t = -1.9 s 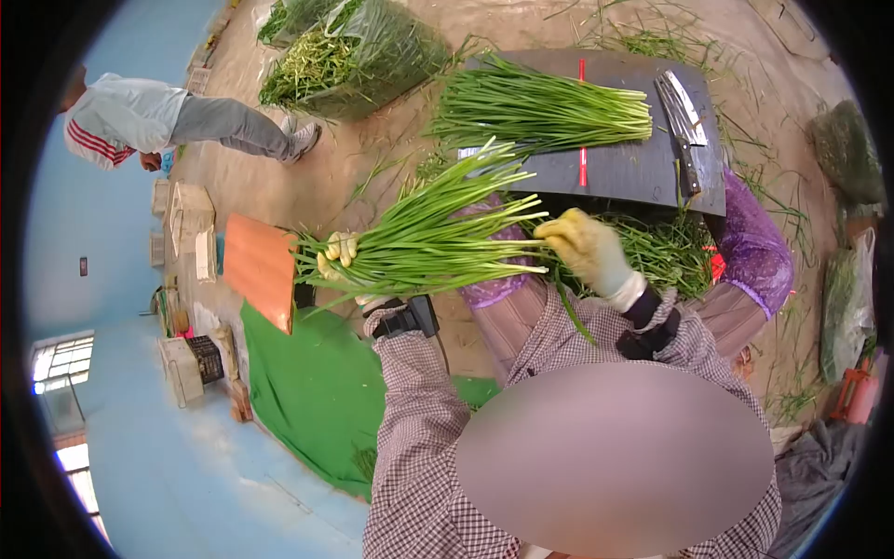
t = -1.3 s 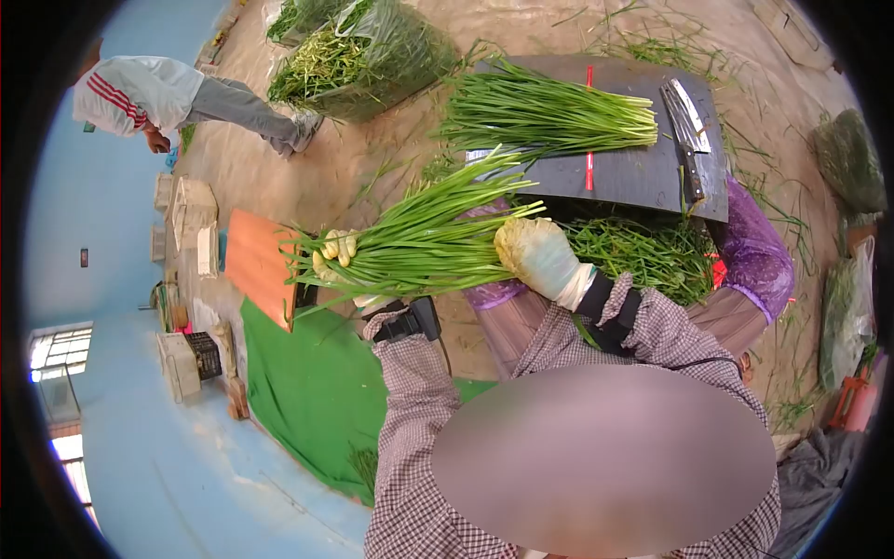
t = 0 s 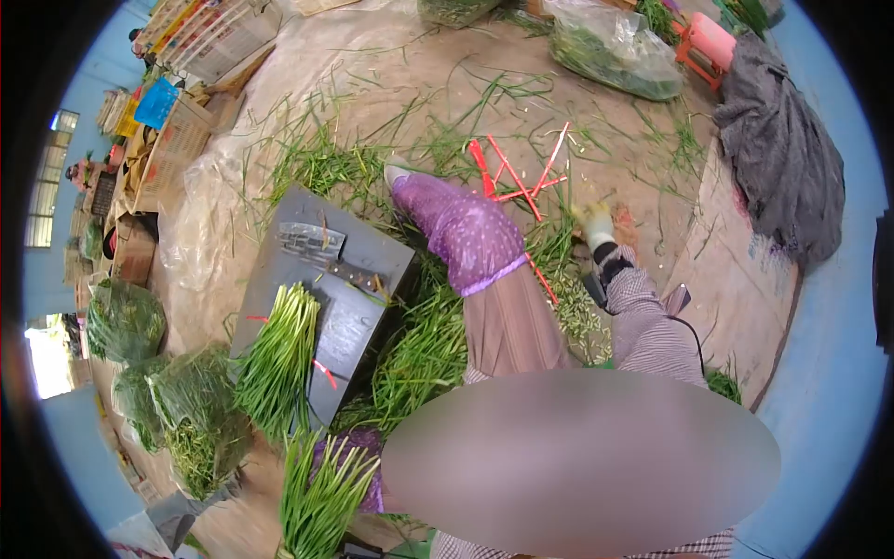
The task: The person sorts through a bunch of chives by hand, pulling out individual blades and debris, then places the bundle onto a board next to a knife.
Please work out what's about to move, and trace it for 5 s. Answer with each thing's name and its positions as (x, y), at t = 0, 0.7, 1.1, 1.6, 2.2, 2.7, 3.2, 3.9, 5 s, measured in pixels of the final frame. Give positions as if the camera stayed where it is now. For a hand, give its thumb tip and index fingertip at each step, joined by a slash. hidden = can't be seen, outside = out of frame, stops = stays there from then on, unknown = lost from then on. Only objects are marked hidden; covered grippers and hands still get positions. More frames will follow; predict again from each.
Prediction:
bunch of green chives: (319, 506) (330, 525) (333, 520) (337, 527) (331, 521) (314, 534) (322, 538) (311, 540) (307, 534)
orange-brown rag: (623, 226) (618, 217) (308, 431) (371, 438) (381, 430) (511, 346) hidden hidden hidden
left hand: (248, 502)/(259, 500) outside outside outside outside outside outside outside outside
right hand: (568, 210)/(574, 212) (630, 197)/(638, 200) (342, 428)/(295, 424) (358, 430)/(348, 441) (363, 423)/(355, 421) (441, 331)/(413, 316) (371, 506)/(366, 497) (341, 447)/(340, 439) (351, 451)/(347, 440)

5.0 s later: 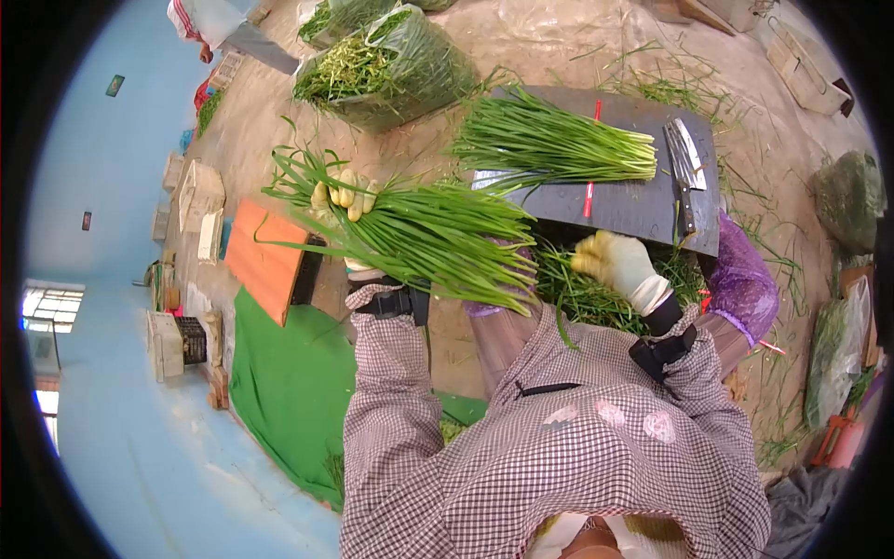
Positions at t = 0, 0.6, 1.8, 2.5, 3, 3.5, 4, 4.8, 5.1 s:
bunch of green chives: (430, 235) (455, 217) (455, 196) (676, 127) (589, 172) (572, 166) (581, 168) (576, 171) (628, 164)
left hand: (321, 183)/(333, 201) (325, 138)/(338, 159) (360, 123)/(380, 124) (597, 207)/(616, 201) (606, 241)/(618, 238) (609, 249)/(616, 250) (604, 244)/(615, 243) (604, 241)/(614, 241) (626, 273)/(614, 254)
right hand: (578, 262)/(581, 253) (540, 189)/(502, 211) (552, 282)/(530, 276) (662, 203)/(657, 203) (621, 235)/(651, 212) (583, 200)/(595, 197) (655, 212)/(663, 222) (620, 231)/(628, 223) (614, 203)/(630, 182)

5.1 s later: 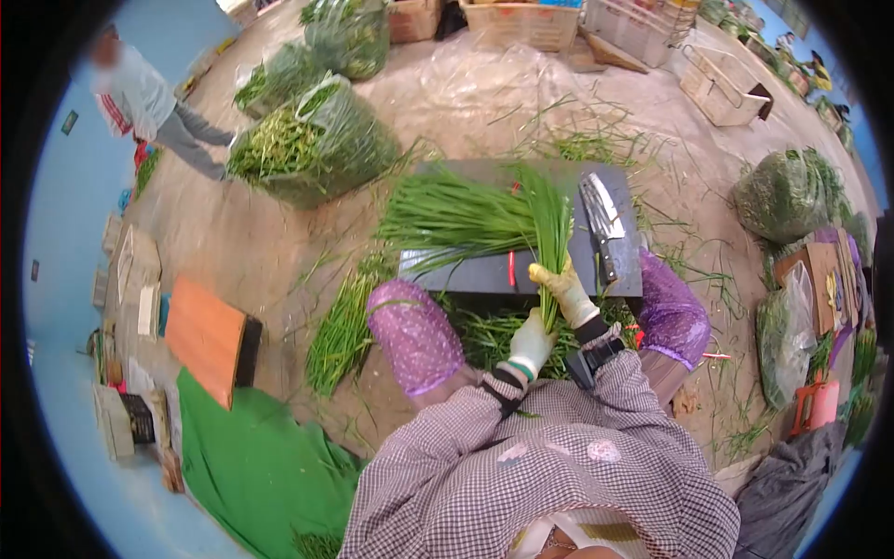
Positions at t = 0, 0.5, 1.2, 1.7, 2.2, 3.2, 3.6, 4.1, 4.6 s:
bunch of green chives: (545, 231) (631, 180) (460, 232) (474, 224) (463, 229) (492, 216) stops
left hand: (554, 331)/(541, 315) (589, 280)/(573, 234) (496, 221)/(498, 198) (407, 202)/(419, 192) (521, 214)/(515, 184) (426, 167)/(439, 147) (411, 153)/(425, 127) (346, 189)/(371, 151) (283, 356)/(291, 339)
right hand: (534, 271)/(548, 246) (589, 223)/(591, 202) (560, 234)/(565, 188) (552, 204)/(540, 189) (545, 213)/(537, 192) (478, 245)/(469, 227) (449, 214)/(411, 217) (409, 285)/(386, 263) (412, 228)/(407, 228)

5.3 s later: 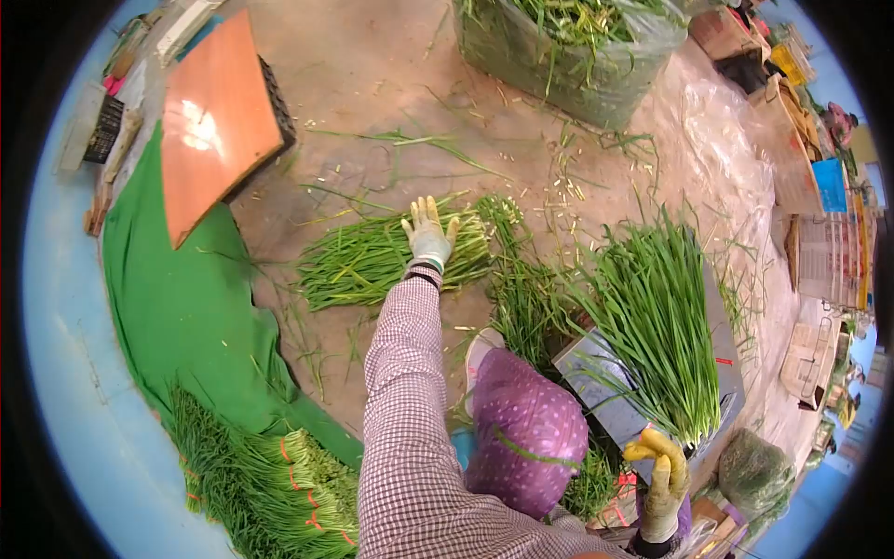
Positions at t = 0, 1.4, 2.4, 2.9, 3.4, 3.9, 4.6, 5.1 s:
bunch of green chives: (391, 246) (399, 280) (439, 266) (442, 265) (455, 254) (485, 233) (620, 462) (735, 419)
loose bunch of green chives: (384, 270) (381, 300) (401, 282) (403, 275) (395, 273) (381, 311) stops
left hand: (457, 221)/(430, 197) (434, 330)/(438, 328) (431, 327)/(439, 323) (437, 325)/(442, 321) (429, 329)/(434, 327) (358, 334)/(351, 316) outside/(680, 522) (656, 536)/(660, 524)
right hand: (663, 455)/(652, 433) (435, 297)/(469, 258) (455, 324)/(456, 319) (448, 332)/(448, 324) (459, 307)/(455, 311) (516, 328)/(513, 310) (608, 543)/(665, 534) unknown

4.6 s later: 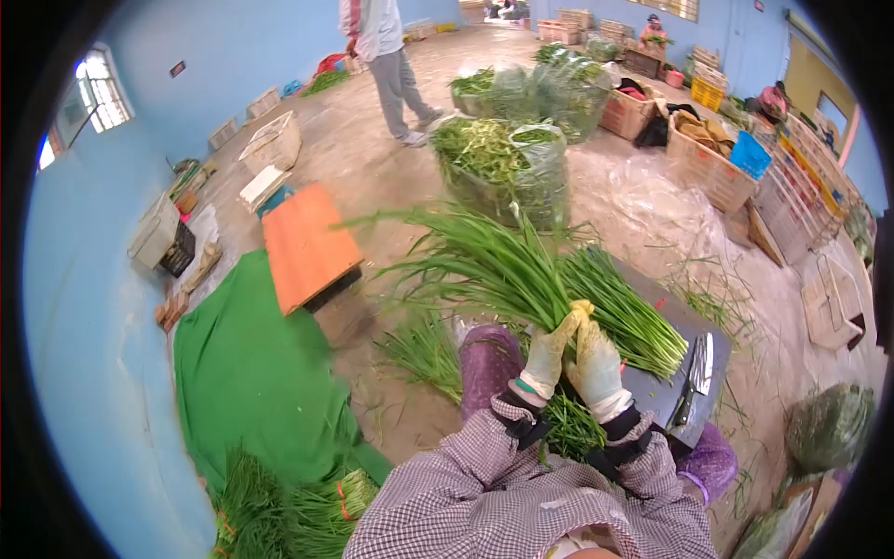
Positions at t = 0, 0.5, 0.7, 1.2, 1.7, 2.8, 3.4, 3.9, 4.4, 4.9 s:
bunch of green chives: (510, 273) (603, 268) (616, 284) (624, 277) (628, 286) (714, 394) (688, 434) (664, 382) (598, 369) (559, 362)
left hand: (574, 315)/(575, 300) (627, 378)/(625, 369) (626, 377)/(624, 359) (631, 385)/(628, 369) (638, 388)/(638, 368) (629, 428)/(645, 396) (606, 420)/(625, 379) (656, 403)/(663, 393) (581, 321)/(585, 317) (506, 313)/(515, 313)
right hand: (563, 359)/(577, 315) (648, 299)/(650, 272) (635, 340)/(639, 336) (652, 326)/(656, 315) (677, 351)/(685, 339) (722, 415)/(718, 382) (720, 421)/(713, 409) (658, 409)/(690, 368) (621, 406)/(631, 397) (669, 414)/(659, 410)

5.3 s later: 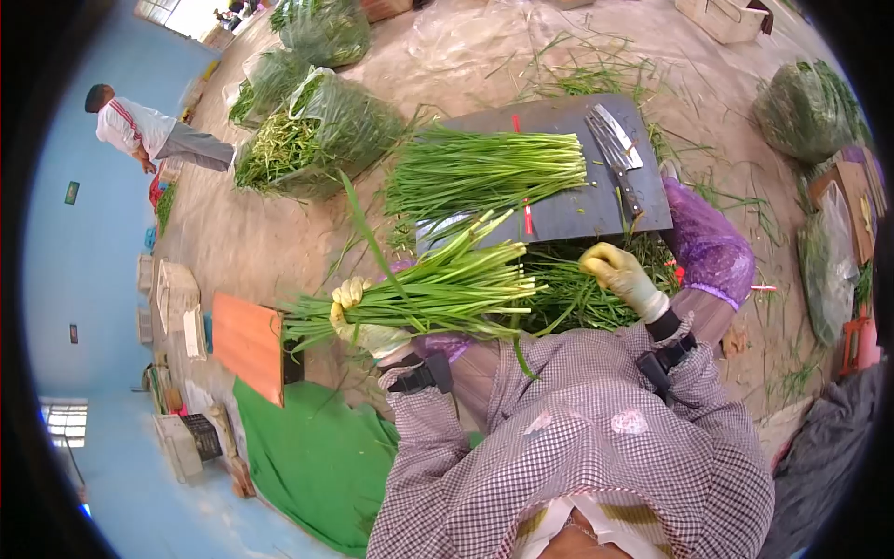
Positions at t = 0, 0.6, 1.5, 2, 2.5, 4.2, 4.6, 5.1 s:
bunch of green chives: (433, 293) (434, 301) (432, 310) (433, 317) (428, 322) (422, 334) (444, 336) (421, 337)
left hand: (337, 305)/(346, 310) (346, 298)/(355, 297) (350, 312)/(356, 309) (336, 327)/(345, 328) (329, 340)/(340, 337) (314, 371)/(325, 370) (351, 373)/(364, 367) (322, 360)/(330, 358)
right hand: (588, 261)/(586, 262) (541, 265)/(541, 265) (506, 282)/(509, 276) (548, 295)/(541, 276) (585, 254)/(572, 261) (610, 286)/(622, 280) (499, 295)/(504, 291) (562, 279)/(559, 272)

